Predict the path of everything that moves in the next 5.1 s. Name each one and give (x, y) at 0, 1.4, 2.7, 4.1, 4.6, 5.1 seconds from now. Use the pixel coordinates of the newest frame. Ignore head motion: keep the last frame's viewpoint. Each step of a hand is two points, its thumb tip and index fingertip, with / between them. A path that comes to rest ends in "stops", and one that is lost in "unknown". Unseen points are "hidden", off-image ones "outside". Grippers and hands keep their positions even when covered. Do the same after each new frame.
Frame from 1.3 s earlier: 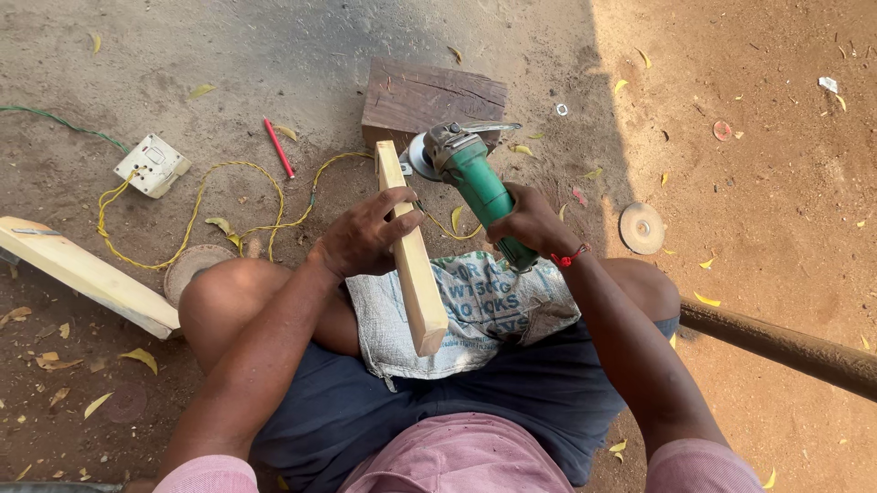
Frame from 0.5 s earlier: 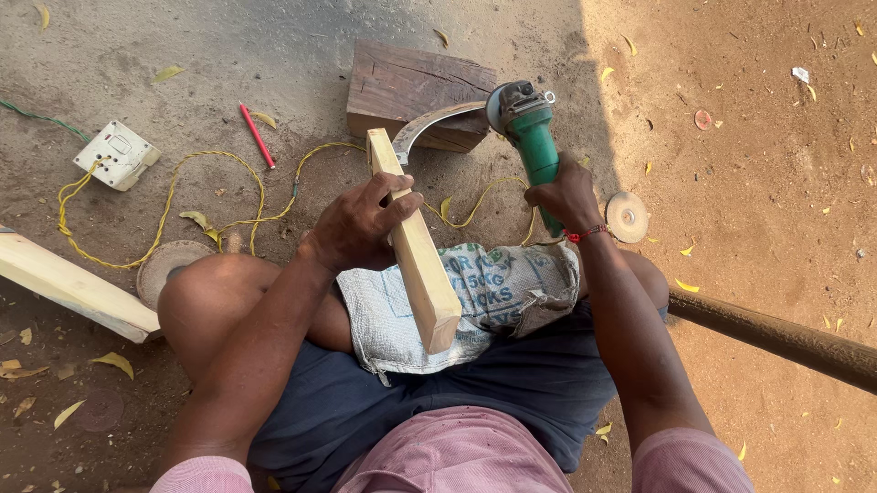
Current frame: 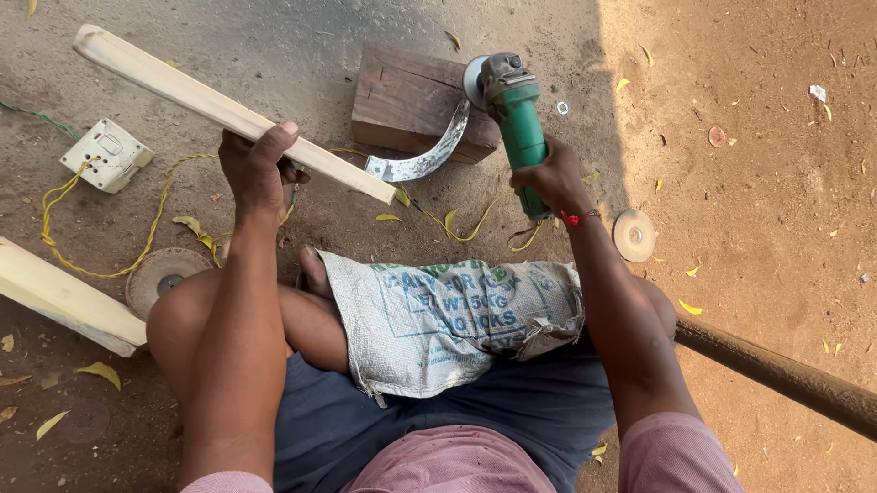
green angle grinder: (518, 126) (572, 110) (682, 119) hidden hidden (610, 206)
wooden board with shiny curved blade: (240, 119) (319, 118) (473, 87) outside outside outside
left hand: (290, 129)/(268, 122) (305, 127)/(277, 117) (456, 87)/(418, 49) outside outside (160, 475)/(156, 489)
right hand: (512, 181)/(522, 150) (561, 167)/(563, 141) (643, 161)/(645, 143) unknown

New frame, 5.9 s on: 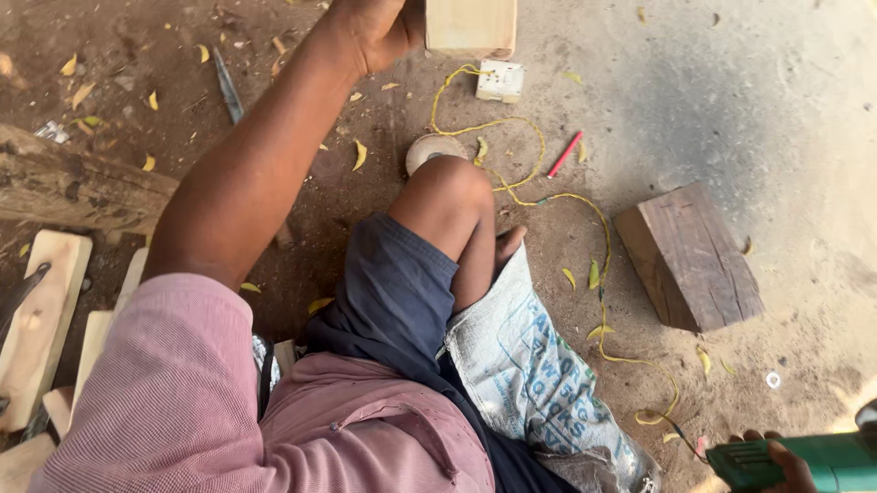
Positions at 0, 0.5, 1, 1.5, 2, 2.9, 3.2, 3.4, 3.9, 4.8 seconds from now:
green angle grinder: (815, 461) outside outside outside outside outside outside (840, 472) (790, 431) (729, 389)
wooden board with dark curved blade: (470, 25) (711, 244) (740, 343) (744, 353) (644, 330) (575, 307) (570, 294) (559, 304) (579, 335) (615, 344)
left hand: outside (696, 249)/(736, 265) (755, 336)/(759, 358) (774, 340)/(763, 367) (629, 323)/(616, 337) (583, 346)/(583, 319) (547, 333)/(534, 312) (549, 331)/(524, 310) (593, 368)/(569, 342) (624, 373)/(626, 322)
right hand: (762, 429)/(787, 421) outside outside outside outside outside (788, 492)/outside (765, 472)/(791, 471) (729, 449)/(773, 447) (683, 413)/(739, 403)

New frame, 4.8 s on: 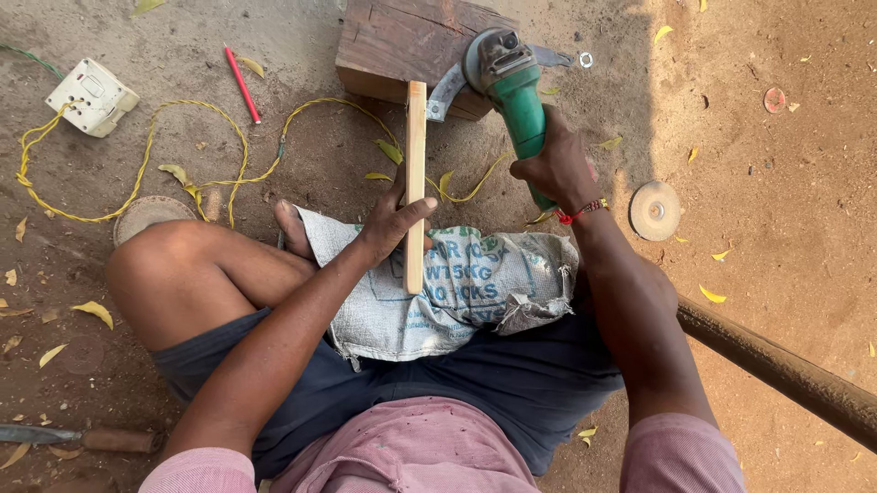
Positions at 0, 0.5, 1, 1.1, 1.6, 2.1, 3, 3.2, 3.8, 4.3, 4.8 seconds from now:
green angle grinder: (518, 107) (499, 107) (503, 114) (506, 118) (506, 121) (516, 116) (504, 91) (498, 108) (492, 126) (502, 114) (513, 121)
left hand: (435, 205)/(410, 156) (436, 207)/(410, 159) (437, 205)/(406, 156) (437, 206)/(407, 157) (436, 207)/(410, 156) (438, 206)/(407, 159) (439, 215)/(416, 174) (436, 214)/(415, 174) (439, 210)/(428, 187) stops
right hand: (514, 164)/(535, 106) (502, 171)/(518, 119) (512, 175)/(529, 124) (510, 176)/(528, 127) (510, 170)/(529, 120) (507, 162)/(530, 116) (504, 156)/(527, 113) (509, 168)/(526, 123) (501, 185)/(518, 137) (502, 174)/(523, 132) (505, 181)/(531, 135)

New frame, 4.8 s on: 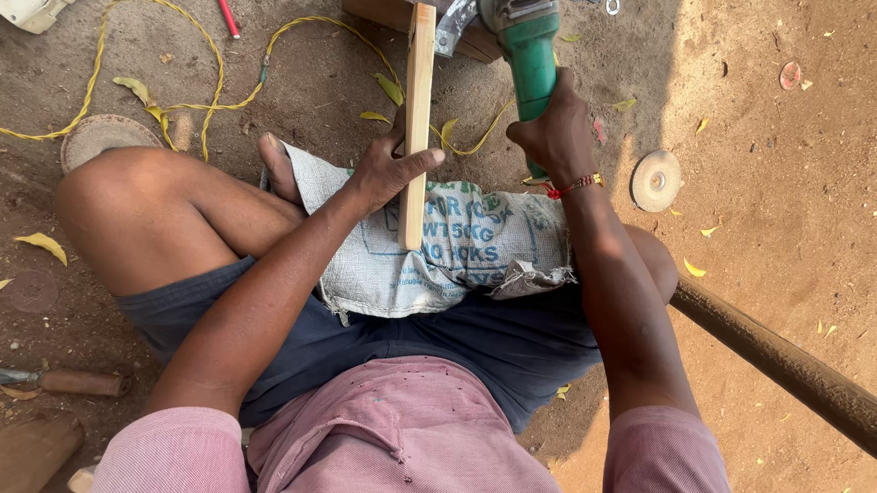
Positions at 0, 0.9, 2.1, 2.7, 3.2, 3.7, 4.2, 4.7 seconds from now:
green angle grinder: (530, 62) (521, 39) (525, 24) (536, 7) (524, 12) (517, 41) (508, 51) (532, 36)
wooden board with dark curved blade: (417, 127) (407, 107) stops
left hand: (440, 156)/(421, 130) (560, 46)/(544, 92) (551, 18)/(554, 67) (554, 8)/(558, 32) (550, 22)/(542, 47) (538, 49)/(534, 62) (533, 59)/(524, 58) (560, 28)/(557, 51)
right hand: (512, 131)/(547, 82) (515, 97)/(546, 56) (503, 105)/(542, 24) (508, 88)/(566, 2) (498, 104)/(546, 22) (497, 106)/(537, 26) (501, 109)/(537, 29) (500, 102)/(550, 20)

